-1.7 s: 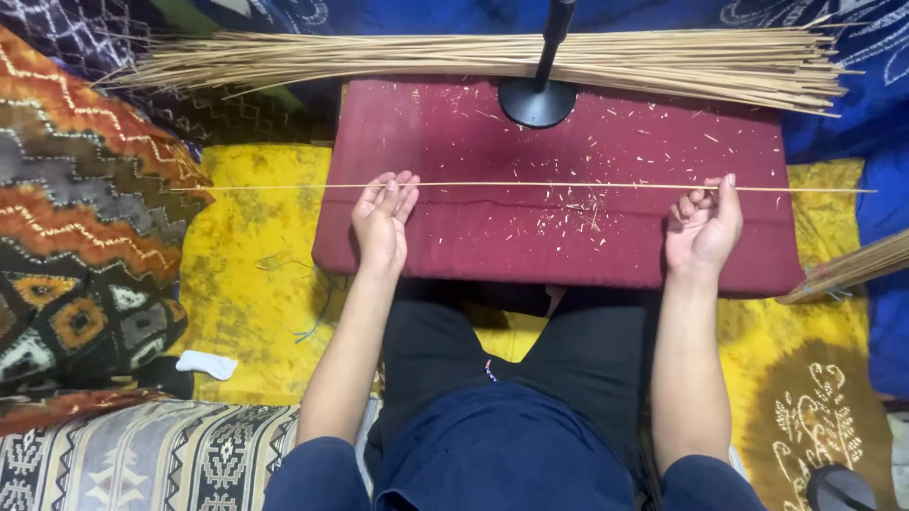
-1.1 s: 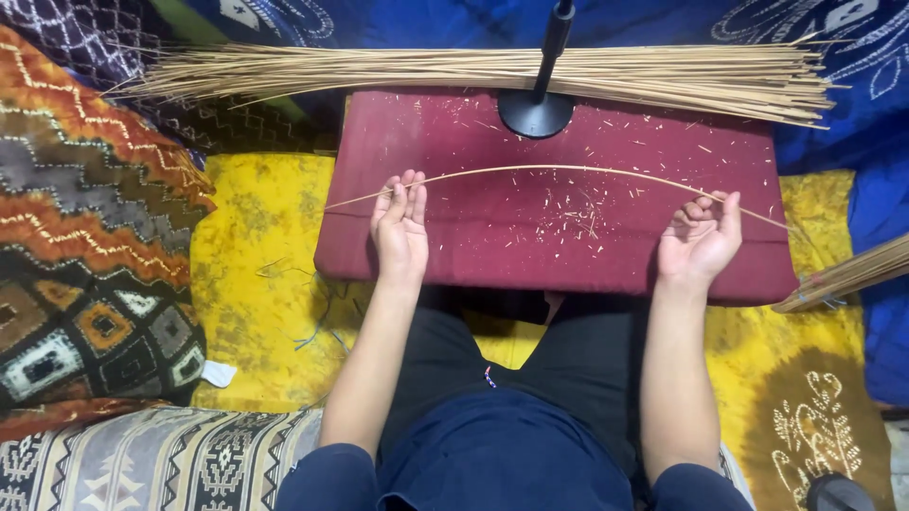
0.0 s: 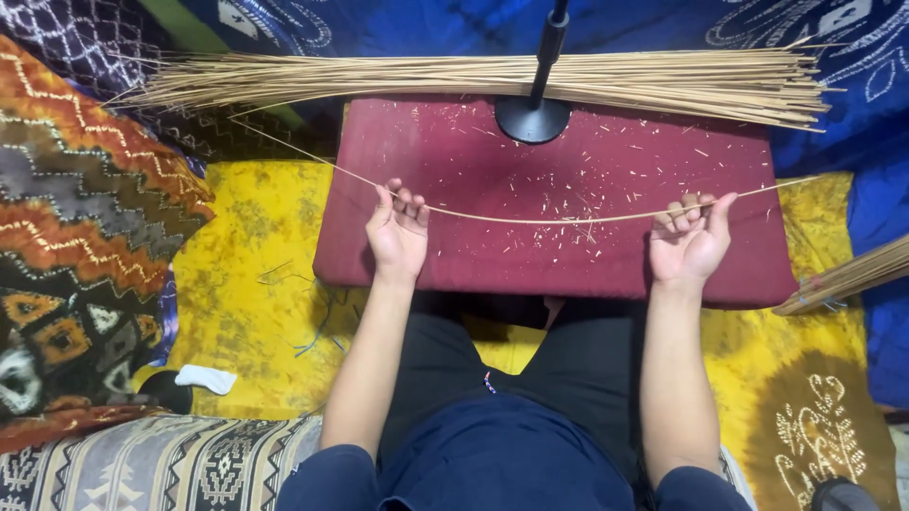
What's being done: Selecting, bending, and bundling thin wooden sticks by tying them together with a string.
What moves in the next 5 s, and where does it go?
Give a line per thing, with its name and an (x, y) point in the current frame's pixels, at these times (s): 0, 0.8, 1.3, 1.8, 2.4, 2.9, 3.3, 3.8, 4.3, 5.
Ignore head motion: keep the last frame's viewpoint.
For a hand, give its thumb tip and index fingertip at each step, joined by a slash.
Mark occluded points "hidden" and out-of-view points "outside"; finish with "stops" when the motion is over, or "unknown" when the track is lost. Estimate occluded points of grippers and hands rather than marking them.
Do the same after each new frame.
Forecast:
thin wooden stick: (514, 221) (514, 245) (509, 264) (506, 281) (506, 290) (506, 289) (505, 289) (503, 290) (505, 196) (507, 193)
left hand: (376, 189)/(394, 180) (372, 196)/(385, 196) (365, 200)/(385, 230) (383, 194)/(399, 241) (397, 194)/(408, 242) (398, 194)/(406, 242) (398, 192)/(407, 240) (397, 191)/(412, 239) (397, 191)/(402, 178) (398, 188)/(402, 176)
right hand: (736, 199)/(710, 199) (727, 209)/(717, 202) (730, 206)/(706, 210) (728, 203)/(703, 217) (718, 198)/(697, 212) (718, 197)/(697, 212) (717, 197)/(696, 213) (715, 197)/(695, 213) (732, 205)/(723, 191) (725, 202)/(727, 186)

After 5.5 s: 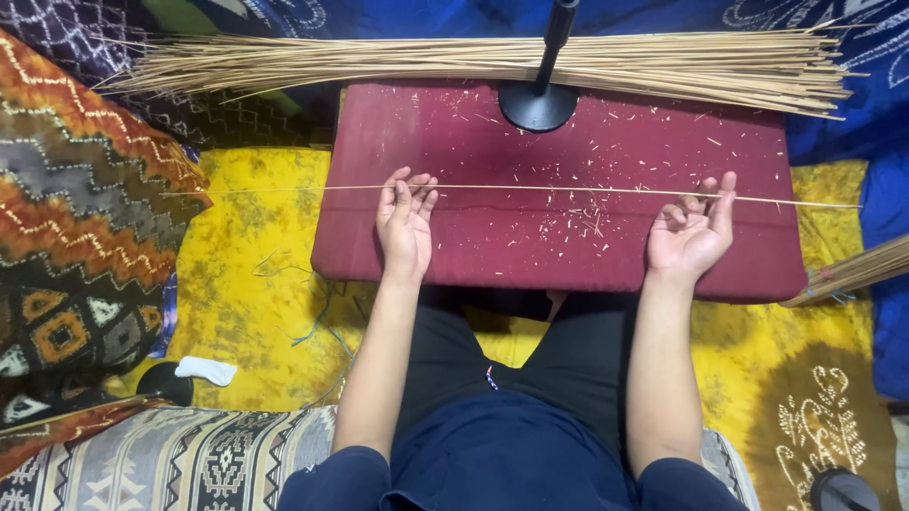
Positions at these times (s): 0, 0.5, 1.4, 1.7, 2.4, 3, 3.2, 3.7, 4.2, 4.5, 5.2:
left hand: (397, 182)/(403, 168) (398, 182)/(406, 167) (424, 209)/(422, 196) (472, 232)/(472, 211) (495, 254)/(501, 216) (494, 261)/(495, 218) (508, 266)/(509, 222) (504, 244)/(509, 214) (490, 199)/(495, 185) (491, 190)/(496, 181) (490, 67)/(493, 56)
right hand: (741, 198)/(738, 177) (736, 196)/(738, 173) (731, 226)/(724, 217) (666, 234)/(719, 199) (581, 248)/(584, 210) (575, 252)/(575, 216) (556, 259)/(554, 222) (581, 221)/(579, 198) (584, 197)/(579, 191) (590, 197)/(586, 180) (594, 196)/(592, 175)

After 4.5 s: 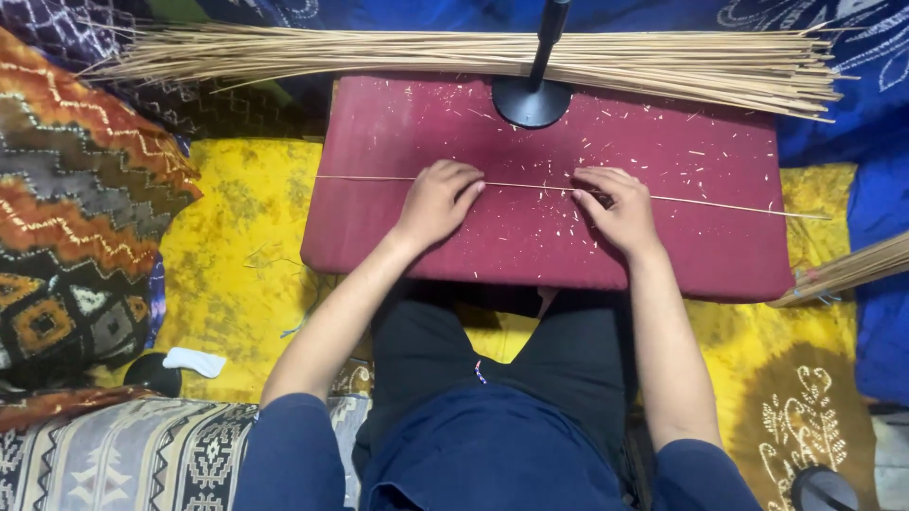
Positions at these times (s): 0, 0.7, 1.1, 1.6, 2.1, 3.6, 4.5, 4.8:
thin wooden stick: hidden hidden hidden hidden (448, 72) (308, 232) (270, 292) (286, 306)
left hand: (478, 187)/(482, 178) (475, 64)/(479, 53) (476, 66)/(476, 57) (456, 62)/(458, 52) (438, 72)/(449, 54) (366, 196)/(371, 190) (329, 260)/(340, 259) (363, 270)/(370, 265)

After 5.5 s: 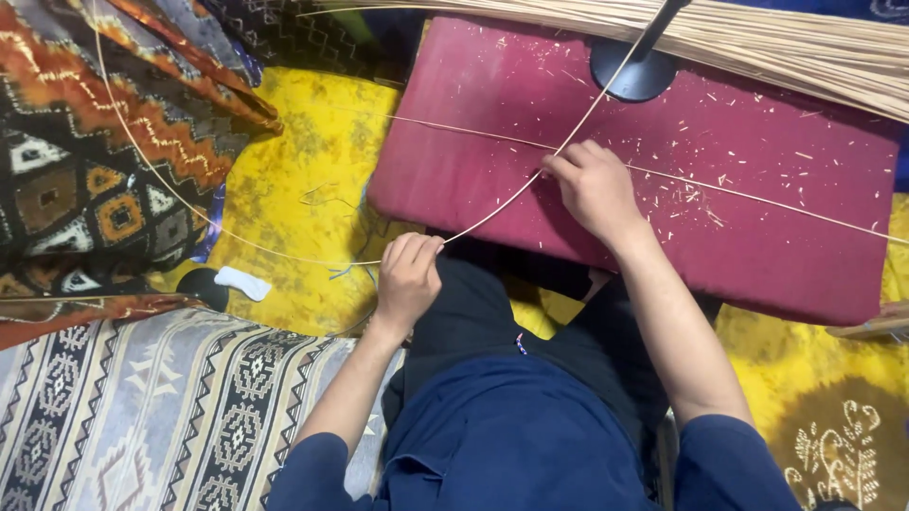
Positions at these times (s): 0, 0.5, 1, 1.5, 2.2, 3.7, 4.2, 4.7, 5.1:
thin wooden stick: (348, 264) (337, 274) (404, 259) (576, 167) (583, 164) (607, 160) (606, 163) (598, 167) (618, 154)
left hand: (439, 241)/(445, 240) (420, 261)/(420, 261) (425, 255)/(427, 253) (480, 156)/(486, 149) (484, 156)/(489, 148) (484, 158)/(493, 141) (488, 162)/(499, 146) (558, 167)/(575, 163) (454, 138)/(473, 132)
right hand: (554, 169)/(544, 163) (548, 189)/(538, 196) (633, 212)/(622, 218) (800, 212)/(807, 200) (784, 205)/(791, 200) (800, 203)/(804, 194) (774, 197)/(777, 188) (624, 170)/(613, 166) (703, 184)/(691, 171)

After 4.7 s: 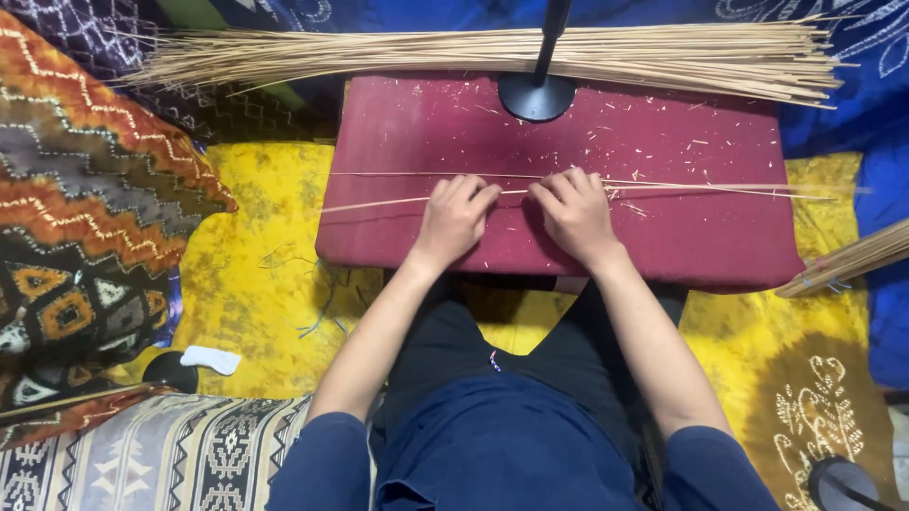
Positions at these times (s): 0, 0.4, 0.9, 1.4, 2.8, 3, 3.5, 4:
thin wooden stick: (520, 192) (538, 177) (520, 169) (511, 160) (585, 127) (584, 123) (581, 123) (569, 144)
left hand: (485, 198)/(498, 191) (388, 188)/(404, 179) (361, 178)/(368, 169) (356, 174)/(356, 162) (406, 185)/(412, 174) (423, 165)/(427, 159) (380, 164)/(383, 158) (296, 159)/(300, 153)
right hand: (544, 190)/(533, 188) (620, 190)/(605, 180) (636, 180)/(625, 177) (654, 180)/(645, 167) (672, 164)/(671, 149) (639, 166)/(639, 149) (632, 146)/(632, 142) (582, 149)/(576, 144)

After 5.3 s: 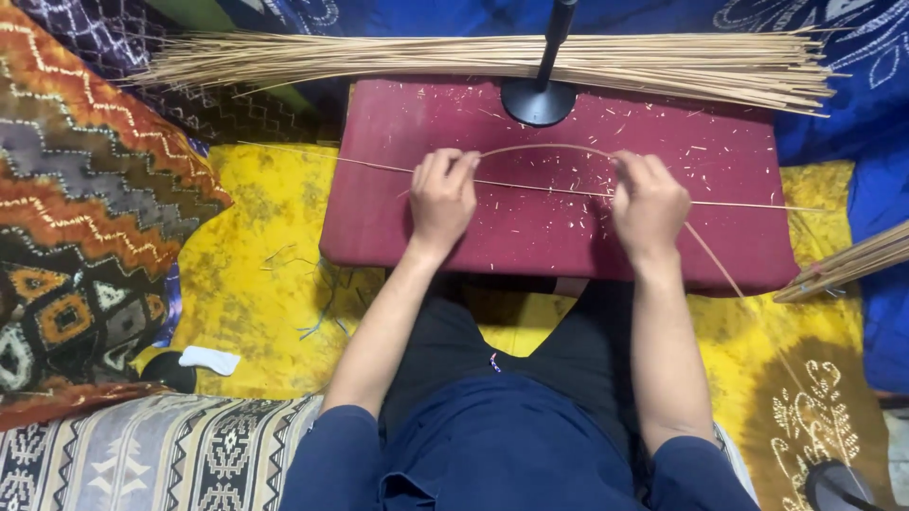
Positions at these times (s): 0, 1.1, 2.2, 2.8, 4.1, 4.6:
thin wooden stick: (650, 185) (671, 263) (676, 268) (679, 267) (662, 264) (662, 266)
left hand: (473, 159)/(478, 157) (517, 181)/(522, 176) (519, 182)/(524, 176) (520, 177)/(499, 146) (469, 165)/(473, 168) (479, 166)/(480, 167)
right hand: (620, 167)/(614, 159) (542, 171)/(540, 165) (535, 182)/(529, 180) (538, 178)/(536, 173) (531, 187)/(524, 186) (532, 187)/(525, 184)

